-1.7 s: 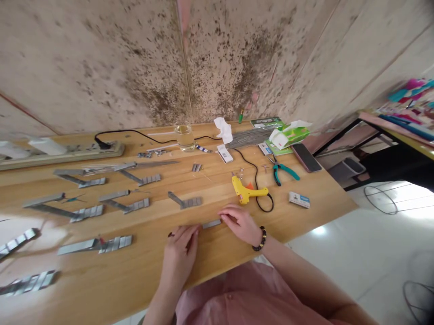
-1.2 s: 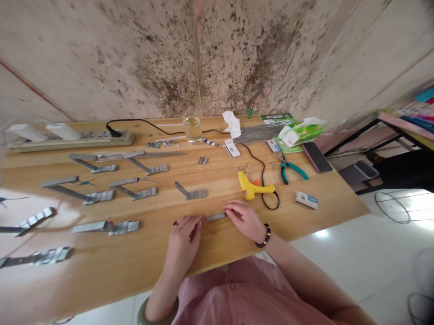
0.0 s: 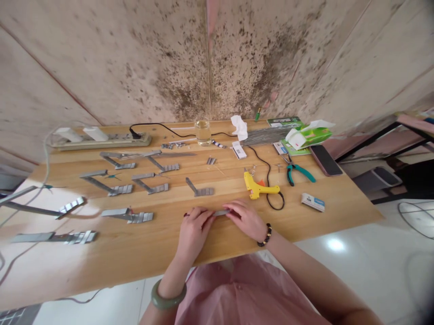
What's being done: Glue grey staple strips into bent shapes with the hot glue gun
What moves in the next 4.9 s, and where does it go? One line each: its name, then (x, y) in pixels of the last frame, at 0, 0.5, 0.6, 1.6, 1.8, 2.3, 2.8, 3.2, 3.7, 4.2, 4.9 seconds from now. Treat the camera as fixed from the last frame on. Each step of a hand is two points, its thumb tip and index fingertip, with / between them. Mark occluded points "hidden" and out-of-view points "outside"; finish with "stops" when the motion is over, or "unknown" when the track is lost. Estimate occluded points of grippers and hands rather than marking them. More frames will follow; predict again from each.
straight grey staple strip: (220, 213) (220, 213) (220, 213) (202, 205) (202, 204) (201, 204) (203, 204) (206, 206) (213, 208) stops
left hand: (213, 217)/(215, 212) (212, 218)/(214, 213) (212, 218)/(214, 213) (199, 212)/(197, 205) (198, 211)/(197, 205) (197, 212)/(197, 206) (197, 211)/(197, 206) (200, 213)/(201, 207) (205, 214)/(205, 210) stops
right hand: (228, 214)/(221, 208) (227, 214)/(220, 208) (226, 214)/(220, 208) (216, 213)/(211, 206) (213, 208)/(213, 211) (215, 216)/(217, 217) (224, 194)/(230, 200) (220, 198)/(212, 187) (215, 212)/(210, 206) stops

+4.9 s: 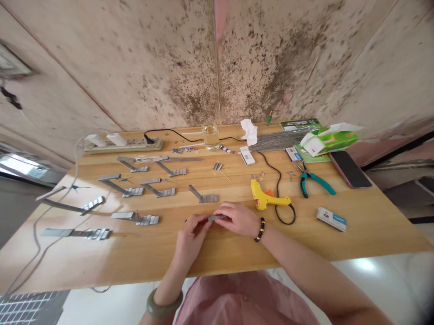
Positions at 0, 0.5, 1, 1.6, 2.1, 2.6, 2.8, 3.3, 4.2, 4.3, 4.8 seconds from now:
straight grey staple strip: (217, 218) (214, 215) (214, 215) (215, 212) (214, 200) (224, 198) (227, 196) (208, 188) stops
left hand: (208, 223)/(209, 218) (205, 221)/(205, 215) (204, 221)/(205, 216) (205, 221)/(202, 212) (177, 190)/(184, 182) (183, 189)/(193, 182) (183, 188)/(194, 184) (185, 190)/(192, 184) (190, 192)/(193, 184) stops
right hand: (216, 221)/(213, 217) (216, 222)/(212, 208) (216, 219)/(212, 213) (217, 216)/(215, 212) (221, 205)/(219, 201) (224, 202)/(222, 199) (224, 200)/(223, 197) (201, 193)/(201, 190) (200, 191)/(198, 186) stops

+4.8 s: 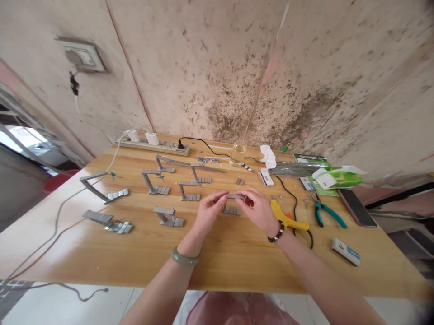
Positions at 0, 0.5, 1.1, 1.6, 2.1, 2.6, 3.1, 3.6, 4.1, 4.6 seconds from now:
straight grey staple strip: (235, 196) (244, 214) (243, 232) stops
yellow hot glue gun: (281, 216) (281, 216) (281, 216) (279, 215) (271, 216) (247, 217) stops
right hand: (238, 199)/(235, 195) (247, 217)/(244, 215) (286, 226)/(276, 214) (294, 224)/(284, 210) (271, 222)/(267, 212) (244, 225)/(245, 223) (243, 225)/(245, 224) (243, 224)/(246, 225) (243, 225)/(247, 226) (244, 222)/(251, 227)

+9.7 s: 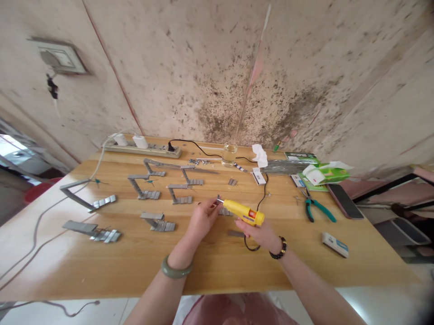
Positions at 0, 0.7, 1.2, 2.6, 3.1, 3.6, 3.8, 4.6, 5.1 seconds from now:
straight grey staple strip: (237, 234) (237, 234) (237, 234) (237, 226) (225, 200) (223, 199) stops
yellow hot glue gun: (245, 213) (246, 213) (259, 223) (272, 228) stops
right hand: (236, 222)/(241, 229) (237, 221)/(243, 229) (259, 228)/(258, 221) (235, 229)/(234, 226) (227, 203)/(224, 201) (224, 201)/(221, 198) stops

